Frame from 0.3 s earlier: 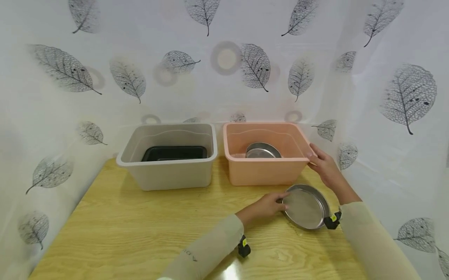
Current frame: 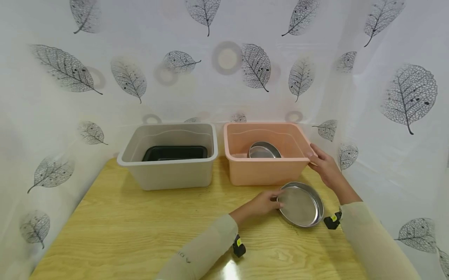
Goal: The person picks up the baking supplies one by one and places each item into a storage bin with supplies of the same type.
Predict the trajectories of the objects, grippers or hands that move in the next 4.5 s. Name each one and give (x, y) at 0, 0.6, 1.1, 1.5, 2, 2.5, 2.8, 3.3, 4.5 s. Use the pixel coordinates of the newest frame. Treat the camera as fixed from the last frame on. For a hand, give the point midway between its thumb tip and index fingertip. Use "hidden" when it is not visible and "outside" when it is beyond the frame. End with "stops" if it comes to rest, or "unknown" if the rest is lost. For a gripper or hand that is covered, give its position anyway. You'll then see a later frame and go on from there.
round metal mesh sieve: (300, 205) (294, 203) (288, 200) (287, 188) (285, 160) (275, 140) (271, 136) (270, 140) (266, 148)
left hand: (286, 197) (278, 196) (270, 193) (269, 180) (266, 154) (258, 136) (257, 132) (257, 134) (257, 137)

